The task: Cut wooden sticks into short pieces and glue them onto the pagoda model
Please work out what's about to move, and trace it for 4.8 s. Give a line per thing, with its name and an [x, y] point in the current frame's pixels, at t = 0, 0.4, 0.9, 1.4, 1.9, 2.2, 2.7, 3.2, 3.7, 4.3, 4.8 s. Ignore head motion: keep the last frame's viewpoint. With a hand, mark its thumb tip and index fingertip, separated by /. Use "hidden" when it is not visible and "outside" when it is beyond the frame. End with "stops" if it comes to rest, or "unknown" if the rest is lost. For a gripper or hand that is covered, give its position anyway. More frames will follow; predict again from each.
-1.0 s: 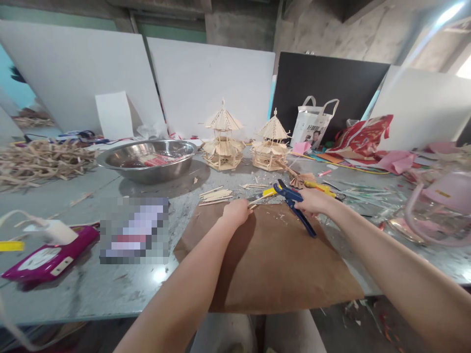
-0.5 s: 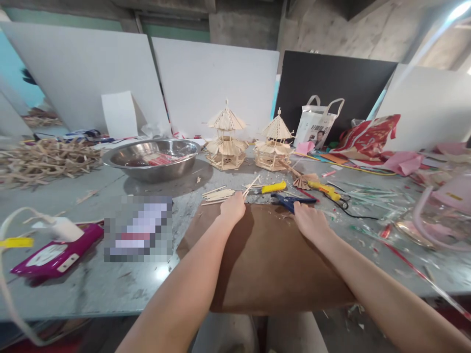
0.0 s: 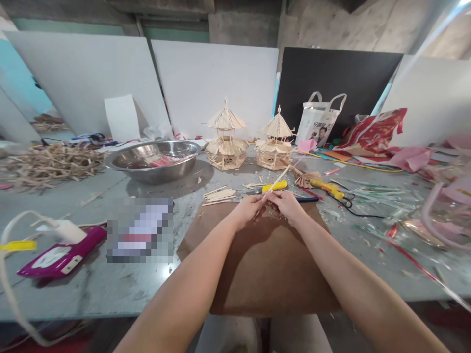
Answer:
blue-handled cutters: [297, 199] [297, 199] [297, 199] [297, 199] [297, 199] [297, 199] [297, 199] [291, 206] [290, 205] [293, 201] [292, 207]
thin wooden sticks bunch: [274, 185] [273, 196] [272, 188] [272, 187] [276, 188] [276, 188] [275, 188] [268, 192] [265, 195] [275, 195] [277, 198]
left hand: [270, 198]/[268, 207] [274, 211]/[268, 218] [274, 212]/[270, 220] [275, 212]/[271, 219] [274, 212]/[273, 216] [273, 211]/[274, 216] [275, 211]/[273, 218] [276, 212]/[271, 217] [269, 214]/[267, 217] [272, 221]/[273, 224] [275, 223]/[275, 227]
right hand: [266, 193]/[263, 202] [267, 202]/[269, 210] [267, 205]/[264, 205] [267, 205]/[266, 206] [270, 200]/[270, 206] [269, 200]/[270, 205] [268, 202]/[270, 206] [292, 223]/[296, 195] [303, 213]/[302, 206] [304, 213]/[285, 194] [300, 218]/[282, 210]

